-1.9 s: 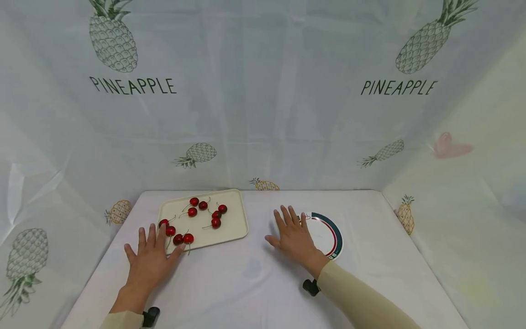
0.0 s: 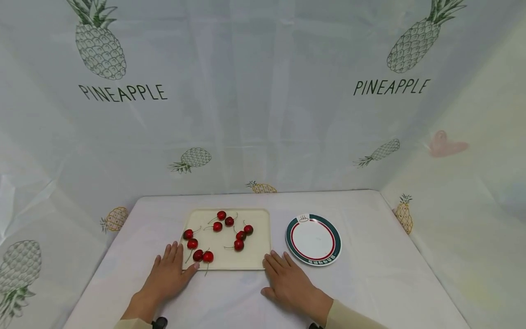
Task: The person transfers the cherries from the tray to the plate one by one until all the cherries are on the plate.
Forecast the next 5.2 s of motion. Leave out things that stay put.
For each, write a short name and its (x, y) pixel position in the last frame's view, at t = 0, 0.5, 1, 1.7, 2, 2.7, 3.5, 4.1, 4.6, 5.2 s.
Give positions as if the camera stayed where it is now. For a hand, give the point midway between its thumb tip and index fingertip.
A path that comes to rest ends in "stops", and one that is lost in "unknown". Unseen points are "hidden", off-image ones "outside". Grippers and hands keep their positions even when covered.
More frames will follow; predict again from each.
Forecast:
cream rectangular tray: (225, 239) (232, 242) stops

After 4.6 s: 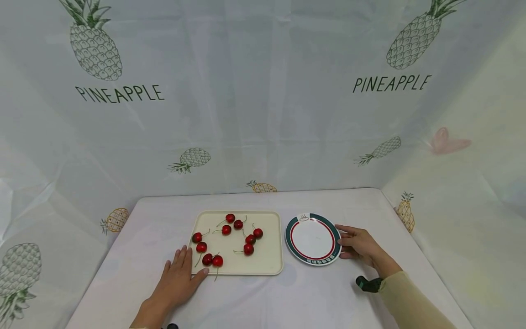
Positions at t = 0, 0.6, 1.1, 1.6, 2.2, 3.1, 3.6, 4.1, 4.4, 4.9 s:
red cherry: (201, 248) (201, 248) (201, 248) (201, 248) (202, 247) (207, 245) (217, 231) (260, 217) (286, 221) (305, 225)

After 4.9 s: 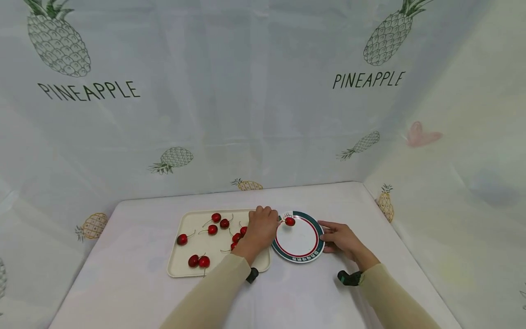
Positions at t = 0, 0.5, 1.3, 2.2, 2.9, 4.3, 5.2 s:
red cherry: (290, 221) (298, 227) (303, 245) stops
left hand: (279, 225) (288, 231) (291, 252) (293, 247) (251, 245) (196, 256) (180, 253)

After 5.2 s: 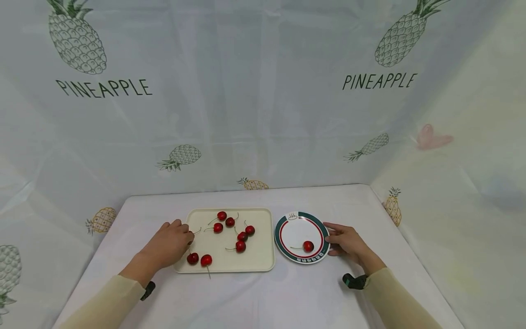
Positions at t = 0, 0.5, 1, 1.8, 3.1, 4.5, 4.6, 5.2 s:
dark red cherry: (193, 259) (195, 244) (203, 235) (265, 224) (305, 237) (310, 239) stops
left hand: (186, 250) (177, 248) (185, 242) (251, 230) (294, 239) (298, 244) (297, 243) (279, 244)

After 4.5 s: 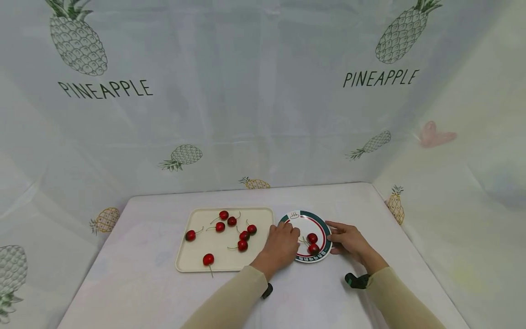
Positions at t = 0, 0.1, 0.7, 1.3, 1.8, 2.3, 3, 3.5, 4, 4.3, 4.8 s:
red cherry: (209, 260) (209, 260) (209, 260) (209, 260) (209, 260) (208, 259) (208, 258) (208, 258) (211, 253) (220, 247) (249, 241)
left hand: (300, 243) (299, 242) (281, 243) (239, 250) (215, 270) (206, 272) (194, 278) (192, 276) (193, 266) (203, 259) (233, 249)

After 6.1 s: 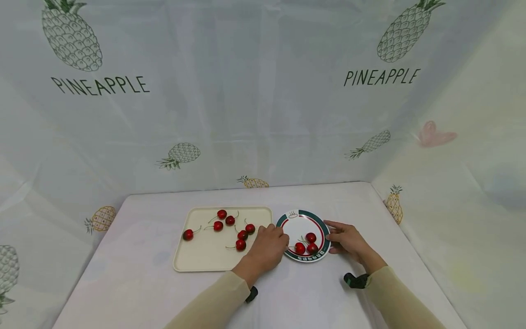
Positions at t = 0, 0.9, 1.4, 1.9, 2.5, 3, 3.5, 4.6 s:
left hand: (288, 249) (295, 253) (296, 254) (295, 249) (278, 246) (237, 239) (223, 247) (225, 254)

